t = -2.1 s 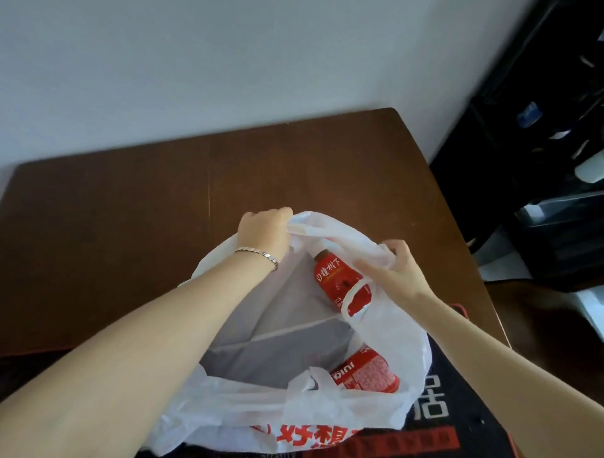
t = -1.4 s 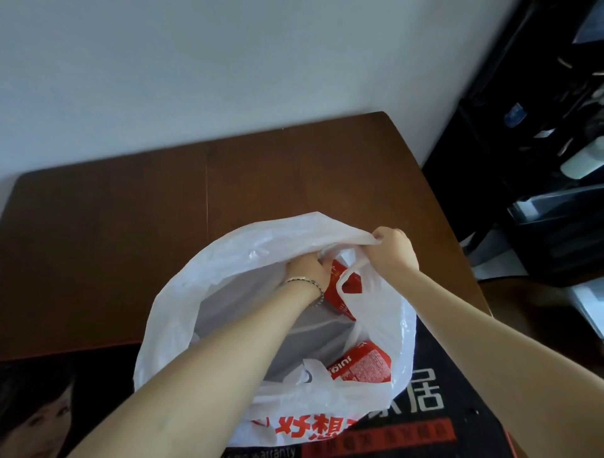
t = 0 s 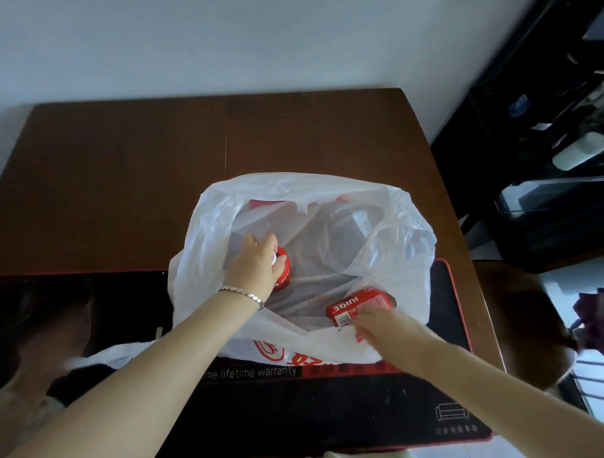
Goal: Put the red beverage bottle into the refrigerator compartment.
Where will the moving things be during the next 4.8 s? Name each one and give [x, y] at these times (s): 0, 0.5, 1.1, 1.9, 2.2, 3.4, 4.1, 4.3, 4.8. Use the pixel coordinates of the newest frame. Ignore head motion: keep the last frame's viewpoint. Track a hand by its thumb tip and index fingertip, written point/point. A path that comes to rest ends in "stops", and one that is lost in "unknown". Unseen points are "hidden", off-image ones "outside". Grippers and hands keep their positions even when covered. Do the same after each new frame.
red beverage bottle with white cap: [279, 268] [279, 268] [275, 269] [545, 443] hidden hidden hidden hidden hidden
red beverage bottle with white cap: [361, 306] [379, 314] [360, 317] outside hidden hidden hidden hidden hidden
white plastic shopping bag with red print: [304, 267] [312, 271] [313, 284] stops
left hand: [282, 251]/[271, 244] [283, 255]/[273, 246] [282, 251]/[265, 232] outside unknown
right hand: [358, 329]/[343, 317] [386, 323]/[383, 303] [349, 305]/[370, 288] outside unknown

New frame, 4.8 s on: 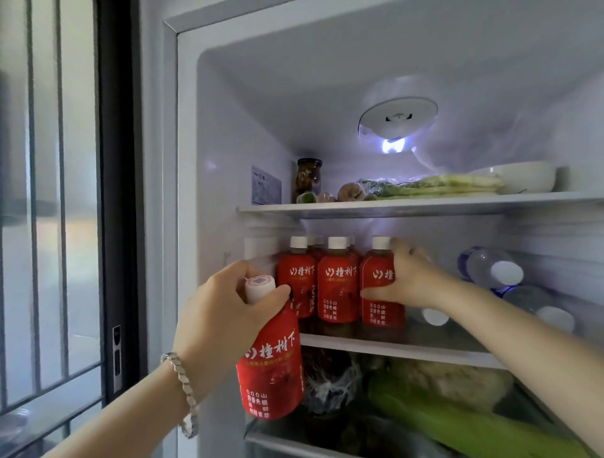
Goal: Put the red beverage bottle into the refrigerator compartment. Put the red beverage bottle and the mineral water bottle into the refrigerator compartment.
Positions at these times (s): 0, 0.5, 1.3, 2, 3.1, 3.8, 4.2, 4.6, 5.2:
red beverage bottle with white cap: [269, 354] [281, 348] [308, 291] [302, 290] hidden hidden hidden hidden hidden
left hand: [291, 284]/[270, 284] [302, 282]/[282, 282] [330, 289]/[298, 244] [296, 336]/[290, 288] unknown
right hand: [357, 293]/[378, 246] [366, 314]/[366, 270] [375, 311]/[393, 265] [380, 325]/[390, 282] unknown

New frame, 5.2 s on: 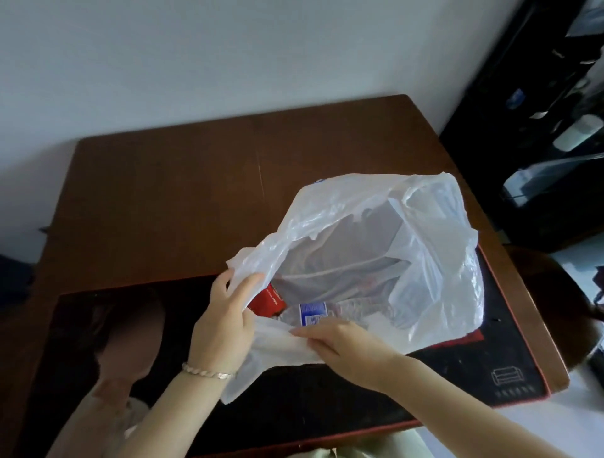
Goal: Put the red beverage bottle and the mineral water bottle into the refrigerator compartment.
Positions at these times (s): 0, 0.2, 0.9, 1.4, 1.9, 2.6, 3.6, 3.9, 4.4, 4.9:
red beverage bottle with white cap: [265, 300] [265, 300] [264, 301] [332, 326] [269, 374] [299, 388] [291, 368] [279, 358] [529, 444] hidden
clear water bottle with blue label: [335, 313] [335, 313] [335, 313] [338, 319] [340, 323] [341, 313] [392, 296] [380, 295] hidden hidden
white plastic shopping bag with red print: [363, 271] [360, 270] [361, 268] [355, 270] [355, 270] [369, 279] [371, 268] [368, 265] [424, 340] hidden
left hand: [238, 306]/[259, 274] [231, 311]/[251, 297] [235, 313]/[235, 261] [313, 299]/[298, 289] [271, 347]/[254, 361] [313, 335]/[325, 286] [301, 314]/[292, 292] [304, 307]/[308, 276] outside/[563, 399] unknown
right hand: [308, 336]/[285, 327] [298, 335]/[277, 331] [251, 315]/[266, 297] [338, 371]/[326, 306] [343, 332]/[332, 307] [337, 342]/[331, 296] [361, 267]/[383, 248] [369, 259]/[399, 256] unknown

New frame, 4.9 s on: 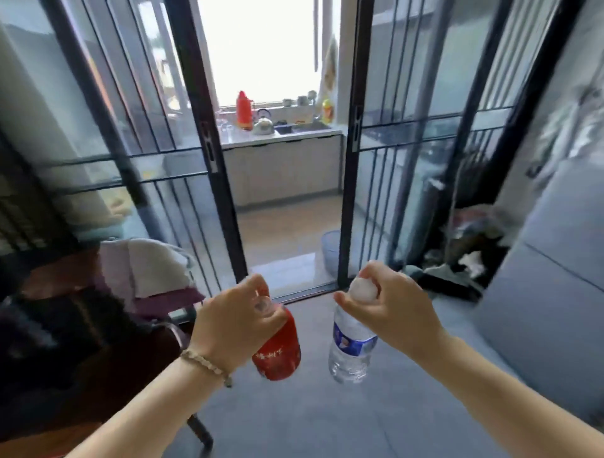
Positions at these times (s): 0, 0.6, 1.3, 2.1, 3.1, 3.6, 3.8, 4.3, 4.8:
red beverage bottle with white cap: [275, 342] [526, 158] outside outside stops
clear water bottle with blue label: [353, 335] outside outside outside outside outside stops
left hand: [286, 300]/[268, 297] [551, 133]/[537, 132] outside outside outside outside outside outside outside
right hand: [330, 294]/[355, 287] outside outside outside outside outside outside outside outside

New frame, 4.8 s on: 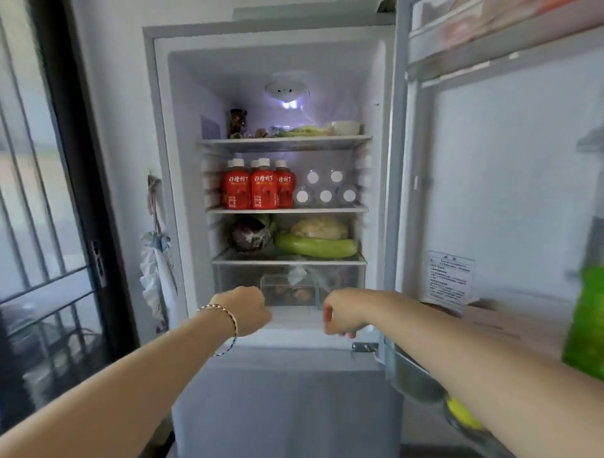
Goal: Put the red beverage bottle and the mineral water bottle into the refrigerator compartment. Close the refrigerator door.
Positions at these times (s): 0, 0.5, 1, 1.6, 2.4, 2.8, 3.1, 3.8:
gray refrigerator door with magnets: [505, 198] [505, 198] [505, 198] [550, 216] [373, 274] [276, 232] [251, 210] [235, 208]
left hand: [265, 310]/[251, 320] [358, 447]/outside outside outside outside outside outside [60, 329]/[46, 340]
right hand: [326, 329]/[330, 329] outside outside outside unknown

